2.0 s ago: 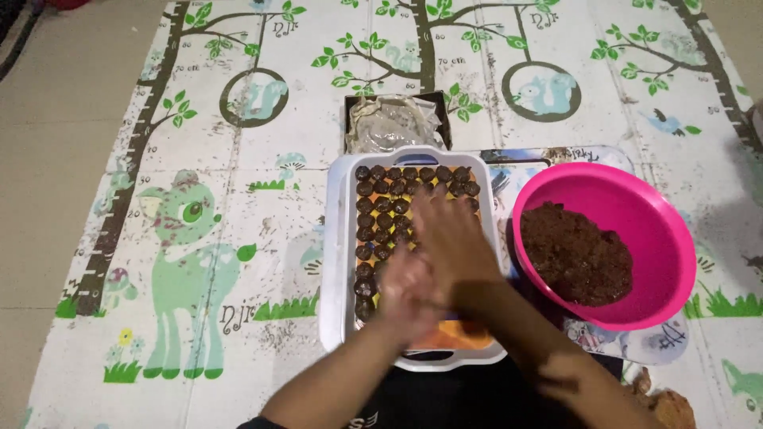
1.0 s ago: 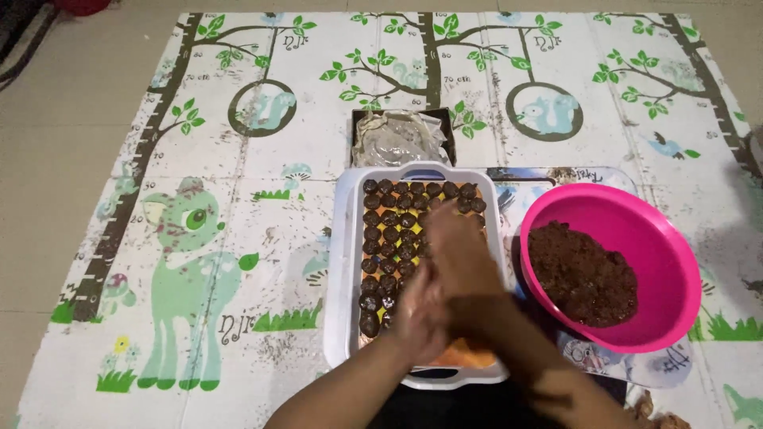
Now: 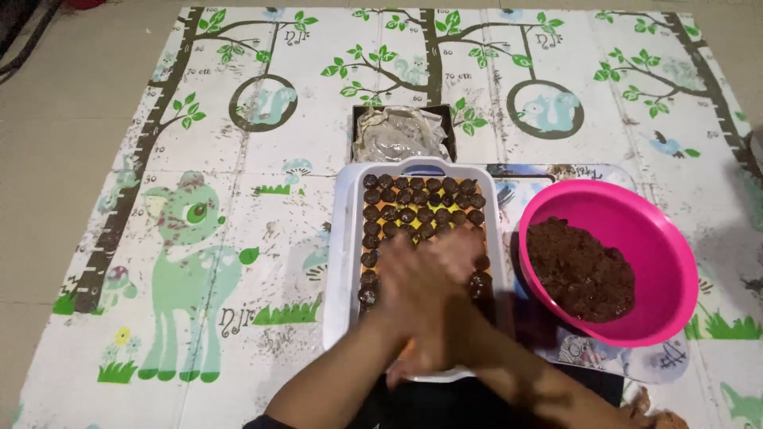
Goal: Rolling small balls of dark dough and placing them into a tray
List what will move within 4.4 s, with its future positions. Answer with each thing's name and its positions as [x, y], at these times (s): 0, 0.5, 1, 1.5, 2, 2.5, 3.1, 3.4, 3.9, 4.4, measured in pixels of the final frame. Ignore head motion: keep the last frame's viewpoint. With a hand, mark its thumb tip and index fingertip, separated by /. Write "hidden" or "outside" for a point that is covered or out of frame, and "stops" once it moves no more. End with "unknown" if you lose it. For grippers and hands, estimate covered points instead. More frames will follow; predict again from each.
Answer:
left hand: [402, 233]/[448, 224] [390, 238]/[457, 238] [383, 233]/[437, 221] [394, 230]/[451, 222] [390, 232]/[453, 228] [386, 234]/[451, 230] [380, 229]/[448, 222] [377, 230]/[448, 221] [369, 229]/[443, 218] [359, 229]/[445, 214]
right hand: [409, 329]/[393, 255] [422, 314]/[429, 234] [438, 375]/[449, 269] [414, 364]/[428, 284] [426, 365]/[438, 276] [414, 365]/[420, 278] [412, 371]/[423, 277] [419, 356]/[439, 275] [421, 364]/[441, 285] [427, 368]/[451, 282]

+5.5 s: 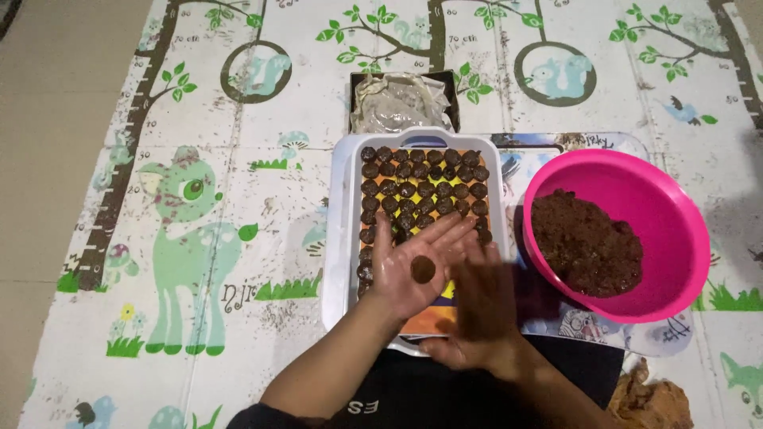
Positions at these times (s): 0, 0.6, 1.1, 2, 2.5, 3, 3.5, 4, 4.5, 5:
small dark dough ball: [422, 269] [414, 264] [407, 264] [404, 255] [406, 260] [414, 267] [419, 267] [413, 267] [407, 265] [405, 258]
left hand: [376, 212]/[459, 213] [360, 212]/[446, 202] [347, 207]/[451, 197] [340, 210]/[429, 186] [345, 211]/[436, 190] [360, 213]/[446, 199] [368, 212]/[453, 202] [365, 213]/[448, 202] [347, 213]/[437, 194] [341, 216]/[428, 190]
right hand: [424, 336]/[444, 262] [408, 356]/[421, 267] [405, 344]/[422, 255] [406, 350]/[418, 269] [407, 337]/[426, 257] [414, 339]/[431, 261] [411, 333]/[429, 254] [410, 350]/[431, 264] [405, 338]/[432, 261] [402, 341]/[426, 265]

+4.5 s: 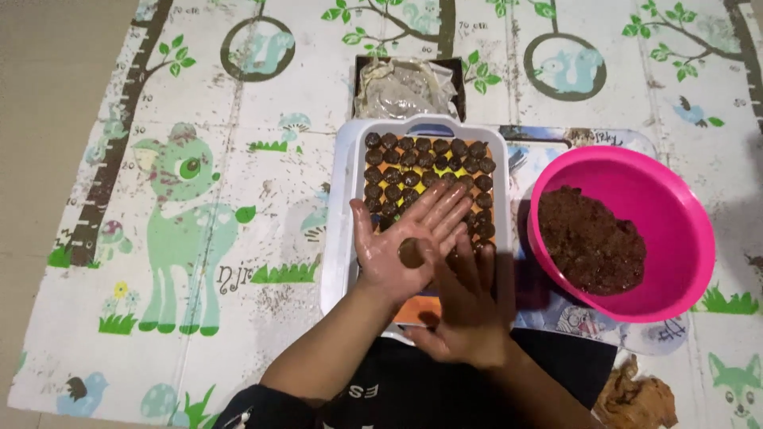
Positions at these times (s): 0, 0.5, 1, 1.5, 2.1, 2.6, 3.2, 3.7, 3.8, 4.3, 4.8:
right hand: [406, 326]/[439, 250] [403, 328]/[431, 254] [402, 332]/[419, 257] [405, 328]/[423, 257] [409, 318]/[426, 245] [406, 319]/[433, 249] [400, 328]/[433, 256] [395, 322]/[420, 252] [399, 327]/[418, 262] [400, 333]/[420, 267] [409, 314]/[438, 257]

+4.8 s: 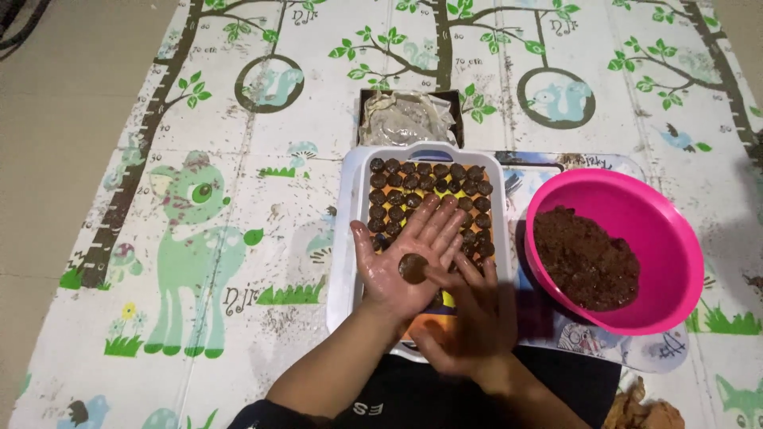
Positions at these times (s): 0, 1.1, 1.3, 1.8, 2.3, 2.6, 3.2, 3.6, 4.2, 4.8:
small dark dough ball: [414, 268] [433, 278] [440, 284] [453, 295] [451, 294] [453, 290] [459, 282] stops
left hand: [352, 219]/[435, 195] [424, 236]/[427, 210] [414, 236]/[417, 205] [328, 230]/[386, 201] [334, 233]/[391, 207] [320, 228]/[383, 200] [300, 217]/[372, 189] [307, 215]/[370, 190] [304, 215]/[367, 187] [311, 212]/[370, 187]
right hand: [411, 325]/[437, 269] [421, 302]/[426, 287] [423, 303]/[424, 288] [459, 308]/[450, 291] [451, 300]/[449, 282] [453, 301]/[453, 290] [578, 276]/[588, 227] [564, 268]/[561, 223] [520, 234]/[547, 222] [540, 221]/[550, 215]

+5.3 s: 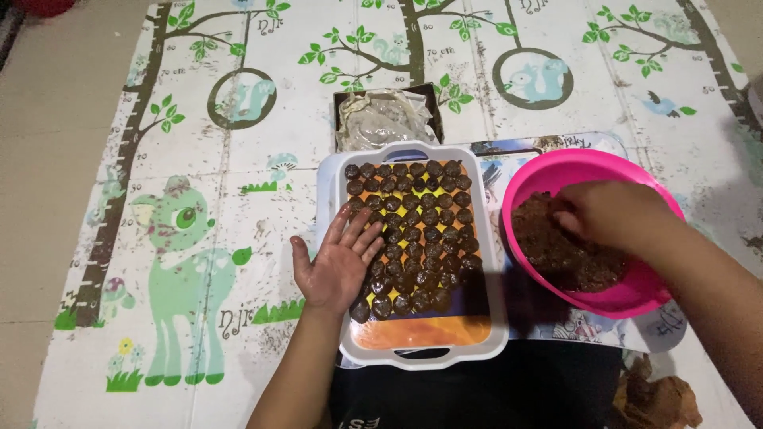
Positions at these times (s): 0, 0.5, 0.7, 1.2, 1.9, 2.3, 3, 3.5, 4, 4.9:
left hand: [293, 237]/[349, 206] [301, 237]/[354, 207] [327, 237]/[378, 211] [371, 258]/[415, 248] [399, 245]/[444, 242] [371, 231]/[444, 223] [380, 228]/[427, 215] [418, 237]/[439, 248] [372, 233]/[422, 221] [369, 229]/[423, 216]
right hand: [566, 224]/[568, 212] [573, 232]/[554, 208] [540, 249]/[520, 227] [409, 332]/[407, 255] [386, 312]/[414, 218] [386, 345]/[371, 261] [399, 340]/[382, 262] [409, 245]/[399, 243] [400, 299]/[399, 222] [386, 303]/[395, 235]

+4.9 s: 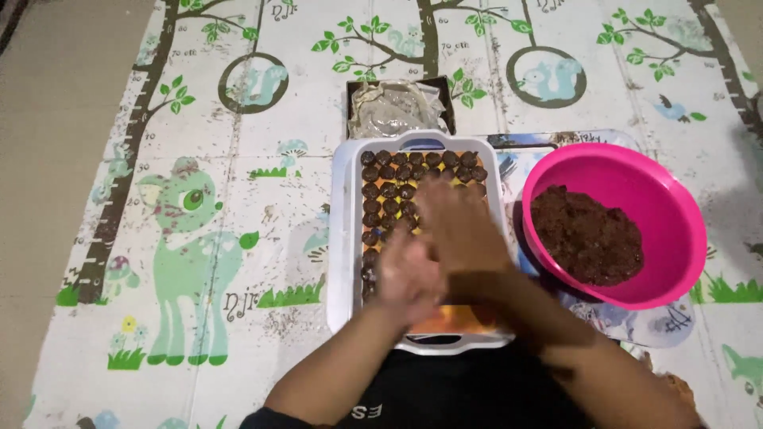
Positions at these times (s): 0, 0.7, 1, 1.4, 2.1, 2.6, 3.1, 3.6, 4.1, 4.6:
small dark dough ball: hidden hidden hidden hidden hidden [420, 250] [416, 254] [415, 259] [414, 261] [416, 265]
left hand: [386, 213]/[441, 201] [416, 227]/[462, 228] [420, 231]/[457, 232] [419, 232]/[439, 229] [410, 217]/[446, 200] [392, 206]/[457, 198] [372, 211]/[453, 206] [362, 216]/[444, 203] stops
right hand: [401, 286]/[412, 220] [402, 322]/[403, 204] [423, 301]/[430, 198] [397, 384]/[382, 274] [388, 344]/[377, 238] [403, 351]/[418, 251] [421, 331]/[428, 249] [420, 340]/[428, 262] [417, 337]/[423, 269] [424, 323]/[439, 253]

